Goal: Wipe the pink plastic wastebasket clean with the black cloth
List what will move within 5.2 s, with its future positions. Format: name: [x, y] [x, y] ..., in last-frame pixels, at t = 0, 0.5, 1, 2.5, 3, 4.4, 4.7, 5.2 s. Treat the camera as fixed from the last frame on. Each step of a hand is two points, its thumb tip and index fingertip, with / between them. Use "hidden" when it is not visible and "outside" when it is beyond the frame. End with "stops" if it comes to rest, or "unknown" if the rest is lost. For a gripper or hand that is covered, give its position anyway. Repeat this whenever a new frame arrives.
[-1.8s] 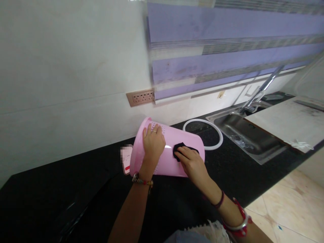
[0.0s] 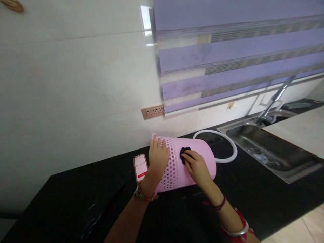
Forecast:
pink plastic wastebasket: [180, 163] [180, 159] [179, 163] [182, 165] [181, 166] [184, 168] stops
black cloth: [186, 155] [197, 157] [198, 156] [203, 168] [198, 162] [197, 156] [202, 159] [199, 156]
left hand: [168, 148]/[164, 140] [172, 140]/[168, 136] [174, 145]/[174, 141] [179, 142]/[178, 140] [176, 145]/[176, 141] [177, 144]/[178, 142] [180, 144]/[179, 140] [180, 143]/[180, 140]
right hand: [186, 159]/[180, 155] [197, 160]/[191, 154] [199, 161]/[191, 157] [201, 174]/[191, 165] [196, 168]/[189, 158] [197, 165]/[189, 153] stops

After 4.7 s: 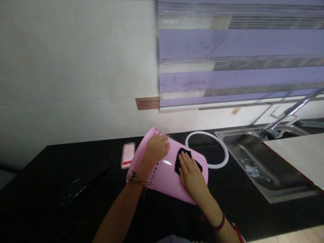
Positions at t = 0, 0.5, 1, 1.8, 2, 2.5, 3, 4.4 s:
black cloth: [186, 161] [183, 157] [189, 165] [183, 163] [192, 161] [194, 163] [190, 156] [193, 156]
right hand: [182, 166]/[178, 153] [180, 166]/[175, 155] [181, 169]/[178, 157] [179, 168]/[176, 156] [184, 166]/[182, 155] [190, 167]/[188, 155] [188, 165]/[186, 153] [192, 159]/[189, 150]

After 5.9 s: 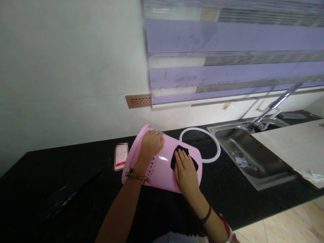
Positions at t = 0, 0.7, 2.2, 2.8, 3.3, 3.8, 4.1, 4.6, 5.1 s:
black cloth: [182, 157] [179, 162] [191, 160] [196, 158] [194, 157] [190, 157] [180, 162] [177, 164] [184, 165]
right hand: [180, 163]/[177, 151] [174, 169]/[171, 156] [189, 166]/[187, 153] [194, 164]/[192, 152] [193, 161]/[188, 150] [189, 169]/[184, 155] [178, 173]/[172, 158] [176, 173]/[166, 159] [178, 173]/[170, 159]

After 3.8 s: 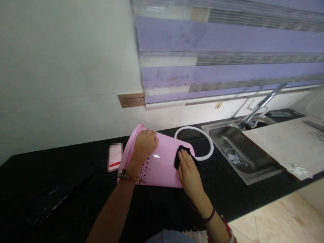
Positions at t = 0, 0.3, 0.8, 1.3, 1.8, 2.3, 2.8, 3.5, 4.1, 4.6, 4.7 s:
pink plastic wastebasket: [155, 158] [156, 156] [157, 157] [158, 156] [158, 156] [157, 156] [158, 158] [157, 167] [156, 177] [156, 179] [156, 180]
black cloth: [183, 156] [173, 161] [170, 163] [177, 164] [172, 160] [178, 165] [190, 158] [193, 171] [188, 161] [189, 170] [194, 172]
right hand: [182, 167]/[178, 153] [171, 171]/[165, 157] [169, 172]/[159, 159] [172, 172]/[163, 158] [170, 172]/[163, 159] [177, 173]/[169, 160] [189, 167]/[186, 154] [190, 182]/[187, 166] [186, 169]/[181, 159] [191, 179]/[184, 166] [191, 179]/[186, 165]

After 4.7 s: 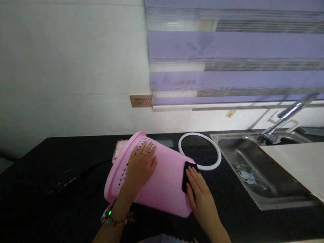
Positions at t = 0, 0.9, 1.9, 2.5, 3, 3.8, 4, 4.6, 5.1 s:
pink plastic wastebasket: [150, 175] [150, 176] [146, 178] [143, 179] [141, 178] [139, 177] [139, 178] [137, 177] [136, 177]
black cloth: [189, 174] [188, 169] [188, 167] [187, 177] [204, 202] [192, 186] [192, 183] [192, 178] [193, 186]
left hand: [154, 154]/[157, 145] [155, 152]/[156, 143] [152, 154]/[151, 145] [150, 155]/[150, 147] [149, 157]/[149, 149] [147, 163]/[148, 152] [147, 163]/[148, 152] [146, 167]/[148, 154] [145, 171]/[148, 155]
right hand: [186, 181]/[182, 166] [187, 179]/[184, 164] [190, 179]/[182, 166] [191, 185]/[181, 170] [211, 198]/[204, 187] [196, 184]/[190, 179] [196, 181]/[189, 176] [196, 180]/[188, 175] [197, 183]/[189, 177]

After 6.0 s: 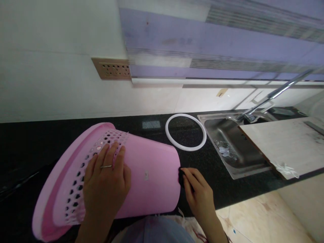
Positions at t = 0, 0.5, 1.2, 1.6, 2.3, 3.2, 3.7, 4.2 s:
pink plastic wastebasket: [109, 179] [124, 175] [124, 177] [119, 179] [113, 182] [110, 183] [108, 183] [107, 184]
black cloth: [181, 175] [182, 155] [180, 154] [178, 154] [178, 161] [176, 159] [177, 169] [186, 179]
left hand: [125, 162]/[125, 145] [129, 146]/[131, 134] [127, 142]/[128, 134] [125, 147]/[126, 136] [123, 154]/[124, 141] [121, 161]/[122, 146] [120, 162]/[121, 147] [119, 168]/[120, 152]
right hand: [186, 173]/[178, 167] [184, 153]/[178, 150] [183, 152]/[177, 149] [182, 153]/[175, 150] [181, 156]/[173, 154] [181, 159]/[171, 156] [182, 163]/[171, 160] [192, 175]/[182, 170]

